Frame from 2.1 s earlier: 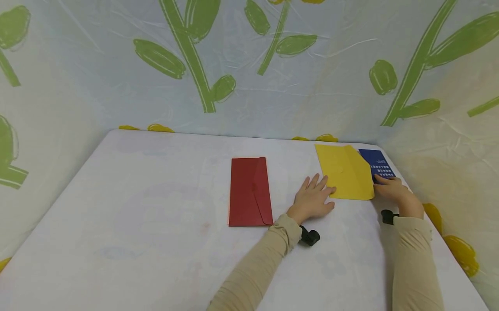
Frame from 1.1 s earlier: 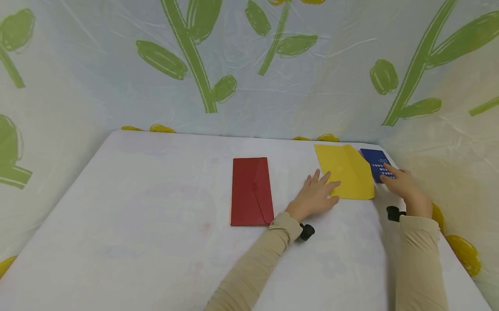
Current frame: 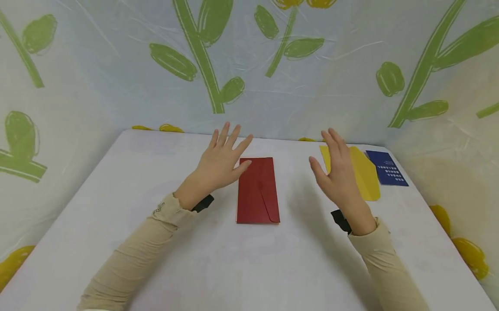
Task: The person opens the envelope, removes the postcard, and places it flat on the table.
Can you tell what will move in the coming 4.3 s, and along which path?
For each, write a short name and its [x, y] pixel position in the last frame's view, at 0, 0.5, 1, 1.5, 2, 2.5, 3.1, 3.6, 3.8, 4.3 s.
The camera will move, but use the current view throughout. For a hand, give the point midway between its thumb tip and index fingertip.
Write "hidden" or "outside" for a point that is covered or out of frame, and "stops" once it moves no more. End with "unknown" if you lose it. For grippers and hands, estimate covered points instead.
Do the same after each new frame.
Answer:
left hand: [252, 149] [241, 174] [251, 199] stops
right hand: [319, 146] [281, 174] [267, 189] [265, 191] stops

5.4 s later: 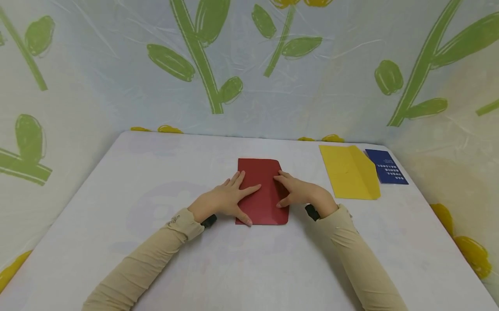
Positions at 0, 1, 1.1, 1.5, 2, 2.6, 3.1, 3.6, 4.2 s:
left hand: [257, 205] [273, 189] [274, 189] [275, 188] [275, 185] [274, 179] [275, 185] [273, 190] [274, 194]

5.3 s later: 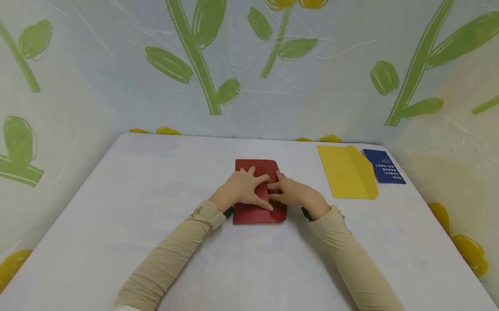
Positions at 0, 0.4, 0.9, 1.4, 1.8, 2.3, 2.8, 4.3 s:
dark green postcard: hidden [272, 193] [273, 192] [273, 192] [275, 193] [276, 192] [278, 192] [292, 193]
left hand: [272, 193] [270, 195] [260, 198] unknown

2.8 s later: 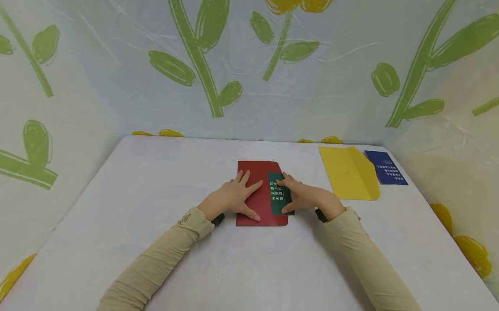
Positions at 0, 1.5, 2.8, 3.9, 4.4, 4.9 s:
red envelope: hidden hidden [262, 213] [282, 238] [305, 244] [313, 245]
dark green postcard: [280, 194] [294, 194] [310, 223] [340, 247] [369, 249] [380, 250]
right hand: [279, 196] [291, 196] [306, 227] [335, 250] [366, 252] [368, 250]

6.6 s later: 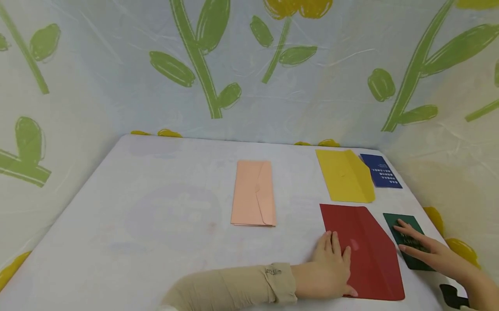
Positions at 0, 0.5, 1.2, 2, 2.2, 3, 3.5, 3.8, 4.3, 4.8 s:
red envelope: [360, 250] [362, 249] [369, 247] [372, 248] stops
dark green postcard: [411, 241] [416, 240] [419, 240] [421, 240] [421, 239] [422, 243] [421, 241] stops
right hand: [400, 237] [403, 242] [410, 241] [412, 240] [413, 240] [414, 241] [413, 241] [413, 241] [406, 220] [364, 173]

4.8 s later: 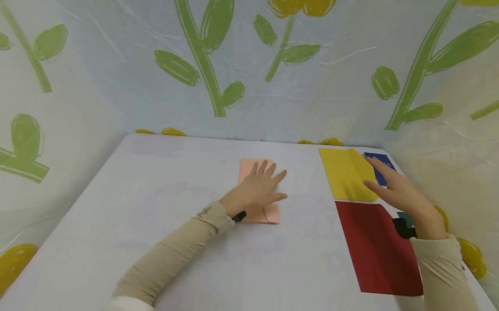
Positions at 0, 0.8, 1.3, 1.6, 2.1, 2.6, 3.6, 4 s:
left hand: [288, 184] [245, 186] unknown
right hand: [368, 171] [263, 179] [259, 194] [259, 194] [260, 194] [260, 193] [281, 191] [276, 191]

